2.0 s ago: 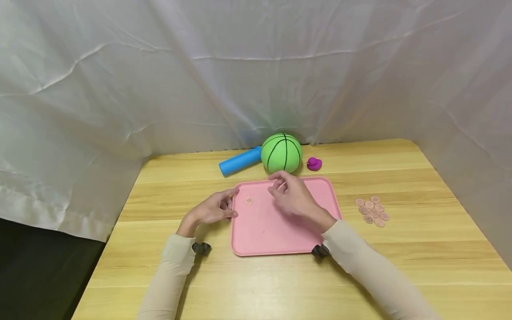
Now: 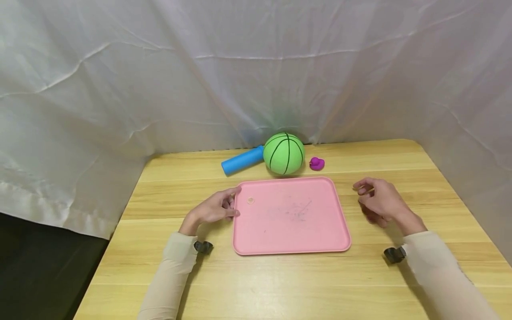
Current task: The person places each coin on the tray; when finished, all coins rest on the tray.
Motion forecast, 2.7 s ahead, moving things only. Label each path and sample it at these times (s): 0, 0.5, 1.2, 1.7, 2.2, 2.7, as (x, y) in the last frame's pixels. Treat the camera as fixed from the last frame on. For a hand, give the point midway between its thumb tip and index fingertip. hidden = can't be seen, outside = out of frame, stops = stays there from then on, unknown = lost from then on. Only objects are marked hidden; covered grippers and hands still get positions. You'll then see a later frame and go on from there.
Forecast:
pinkish copper coin: hidden (361, 202) (360, 201) (358, 197) (351, 196) (337, 190)
right hand: (357, 192) (358, 196) (357, 195) (355, 199) (349, 195) (336, 189)

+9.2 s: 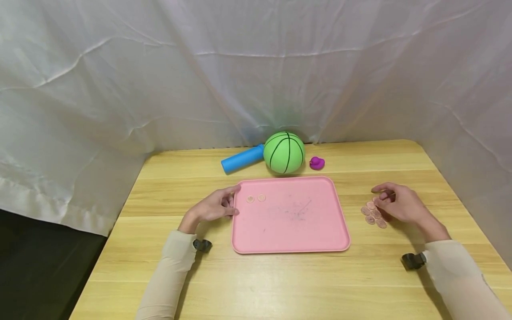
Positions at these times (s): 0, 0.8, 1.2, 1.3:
pinkish copper coin: (376, 199) (370, 195) (350, 191) (346, 190)
right hand: (374, 197) (369, 194) (349, 189) (345, 188)

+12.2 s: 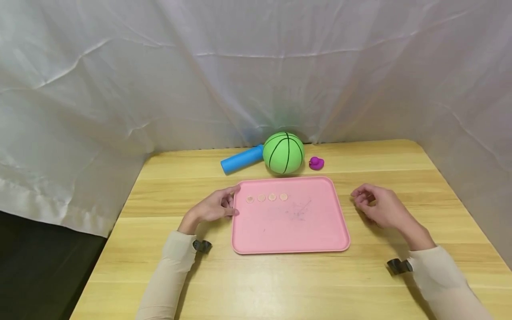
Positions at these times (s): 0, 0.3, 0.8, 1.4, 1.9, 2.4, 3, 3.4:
pinkish copper coin: hidden hidden (364, 210) (363, 209) (360, 208) (358, 209) (354, 203) (336, 195)
right hand: (356, 200) (360, 204) (362, 206) (360, 204) (356, 204) (354, 205) (353, 199) (334, 193)

